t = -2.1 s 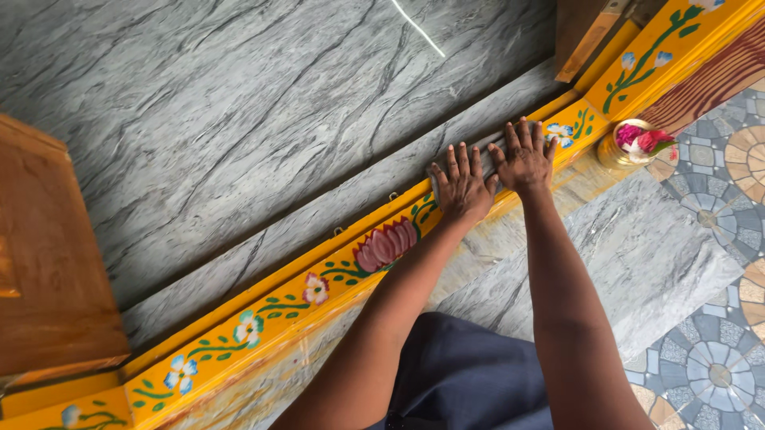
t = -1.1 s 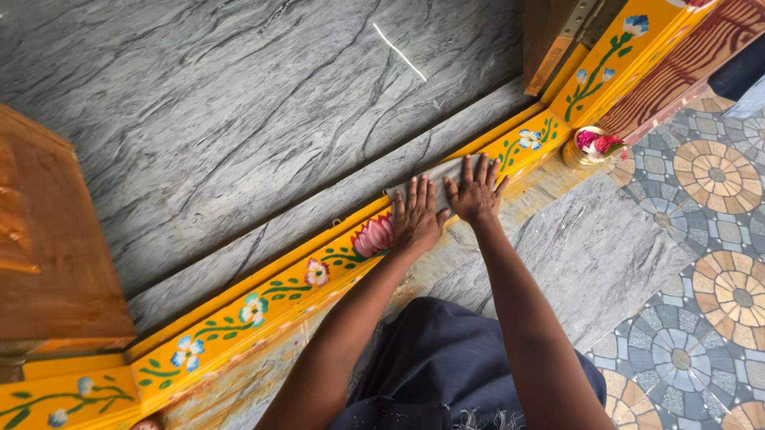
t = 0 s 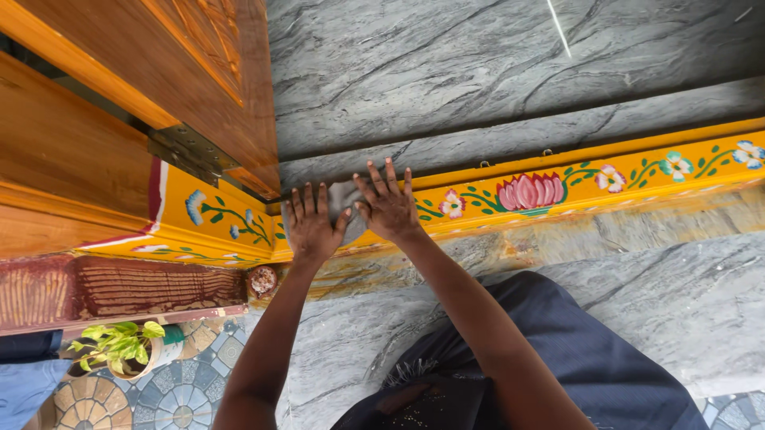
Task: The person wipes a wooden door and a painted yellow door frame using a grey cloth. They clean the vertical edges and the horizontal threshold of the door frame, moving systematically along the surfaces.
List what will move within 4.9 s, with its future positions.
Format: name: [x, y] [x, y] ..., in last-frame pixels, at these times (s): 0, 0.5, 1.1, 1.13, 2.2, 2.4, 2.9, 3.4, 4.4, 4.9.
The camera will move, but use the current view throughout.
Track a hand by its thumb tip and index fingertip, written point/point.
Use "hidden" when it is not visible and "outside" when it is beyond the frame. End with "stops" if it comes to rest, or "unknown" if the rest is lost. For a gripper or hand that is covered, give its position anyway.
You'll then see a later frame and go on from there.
grey cloth: [344, 203] [355, 207] [425, 207] [427, 205] [615, 176] [658, 170] [742, 150] [721, 156] [459, 184] [351, 209]
left hand: [348, 210]/[320, 183] [360, 211]/[336, 182] [433, 210]/[415, 178] [436, 209]/[418, 176] [623, 186]/[615, 149] [668, 178]/[662, 141] [751, 163]/[740, 125] [725, 170]/[717, 134] [469, 212]/[445, 160] [350, 207]/[323, 178]
right hand: [358, 203]/[356, 174] [377, 218]/[377, 188] [432, 186]/[448, 157] [435, 184]/[452, 155] [622, 154]/[651, 133] [668, 146]/[700, 125] [757, 130]/outside [735, 138]/outside [466, 179]/[498, 154] [364, 226]/[377, 192]

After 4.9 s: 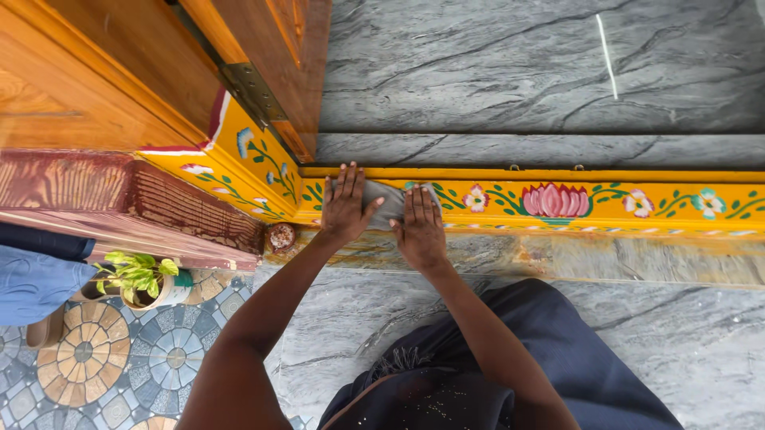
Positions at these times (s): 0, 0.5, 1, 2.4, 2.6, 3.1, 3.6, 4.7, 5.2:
grey cloth: [382, 203] [357, 196] [393, 206] [445, 194] [465, 192] [539, 194] [651, 201] [731, 187] [618, 189]
left hand: [382, 202]/[359, 169] [352, 187]/[329, 163] [381, 197]/[355, 169] [445, 183]/[426, 151] [466, 185]/[448, 151] [547, 188]/[529, 154] [654, 199]/[638, 164] [727, 189]/[720, 158] [620, 194]/[608, 158]
right hand: [392, 222]/[411, 191] [367, 204]/[382, 175] [435, 194]/[443, 182] [453, 181]/[476, 155] [473, 190]/[500, 165] [552, 189]/[581, 171] [659, 201]/[694, 189] [747, 184]/outside [629, 187]/[670, 177]

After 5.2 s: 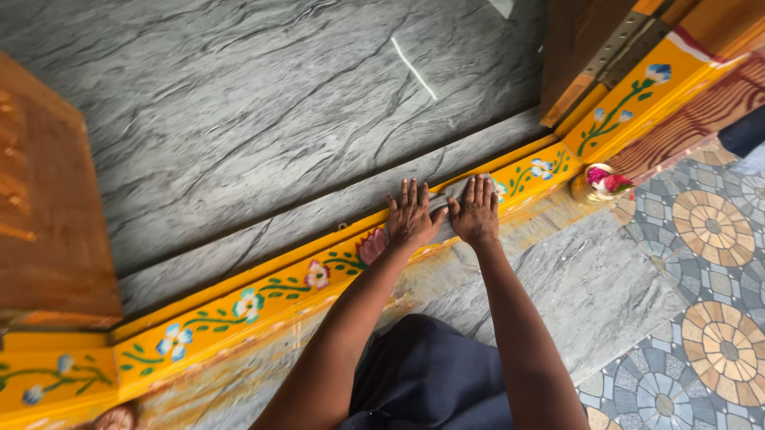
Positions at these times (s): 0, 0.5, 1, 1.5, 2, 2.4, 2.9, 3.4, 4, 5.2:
grey cloth: [443, 204] [312, 267] [178, 339] [175, 333] [247, 296] [313, 268] [411, 242] [498, 188] [518, 187] [216, 337]
left hand: [445, 210]/[423, 182] [310, 263]/[285, 238] [170, 333]/[120, 318] [169, 330]/[119, 317] [245, 291]/[199, 268] [315, 269]/[273, 239] [404, 258]/[402, 217] [503, 195]/[497, 162] [503, 199]/[512, 166] [208, 368]/[192, 308]
right hand: [450, 199]/[475, 178] [319, 264]/[337, 231] [193, 355]/[201, 307] [190, 339]/[195, 295] [260, 290]/[272, 252] [325, 267]/[338, 235] [415, 241]/[444, 224] [497, 181]/[511, 171] [506, 185]/[547, 183] [203, 376]/[265, 316]

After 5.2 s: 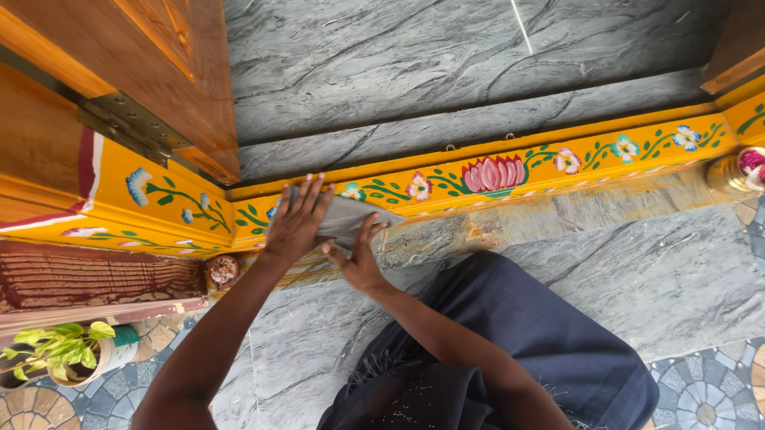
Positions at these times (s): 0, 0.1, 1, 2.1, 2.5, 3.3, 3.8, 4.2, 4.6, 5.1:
grey cloth: [339, 219] [296, 228] [303, 202] [481, 171] [475, 172] [316, 211] [261, 220] [135, 184] [309, 211] [308, 207]
left hand: [330, 242]/[328, 188] [293, 246]/[275, 196] [321, 225]/[275, 175] [489, 196]/[470, 143] [484, 194]/[465, 147] [328, 237]/[296, 191] [258, 236]/[238, 227] [171, 177]/[61, 204] [312, 220]/[280, 185] [322, 236]/[290, 179]
right hand: [326, 246]/[377, 215] [289, 273]/[330, 228] [319, 219]/[324, 188] [498, 171]/[507, 163] [486, 170]/[498, 155] [333, 229]/[333, 202] [289, 211]/[276, 201] [191, 200]/[140, 153] [320, 234]/[317, 205] [309, 218]/[306, 184]

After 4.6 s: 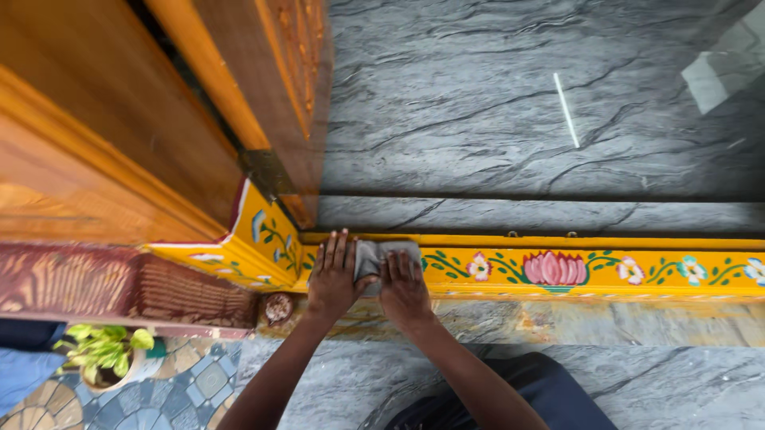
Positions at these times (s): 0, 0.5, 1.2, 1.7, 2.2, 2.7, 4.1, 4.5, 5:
grey cloth: [371, 262] [369, 257] [360, 269] [379, 257] [391, 239] [412, 223] [415, 216] [440, 230] [416, 218]
left hand: [371, 271]/[349, 232] [376, 288]/[358, 228] [353, 297]/[340, 239] [368, 286]/[346, 236] [391, 271]/[354, 217] [403, 251]/[380, 202] [409, 248]/[393, 189] [437, 258]/[417, 199] [421, 243]/[386, 212]
right hand: [376, 286]/[379, 257] [369, 269]/[372, 236] [388, 293]/[386, 248] [399, 284]/[391, 238] [414, 265]/[403, 220] [432, 249]/[425, 207] [446, 243]/[428, 202] [459, 230]/[451, 215] [431, 191]/[427, 189]

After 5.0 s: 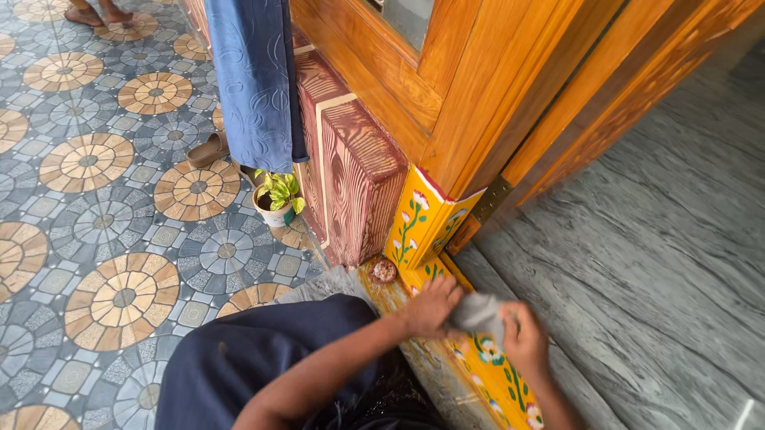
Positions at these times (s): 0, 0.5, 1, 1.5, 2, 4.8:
grey cloth: [477, 315] [499, 52] [449, 170] [471, 129] [500, 72] [474, 87]
left hand: [460, 334]/[463, 288] [477, 46]/[475, 8] [433, 188]/[427, 156] unknown
right hand: [508, 312]/[506, 307] [508, 95]/[536, 60] [439, 196]/[469, 173] unknown

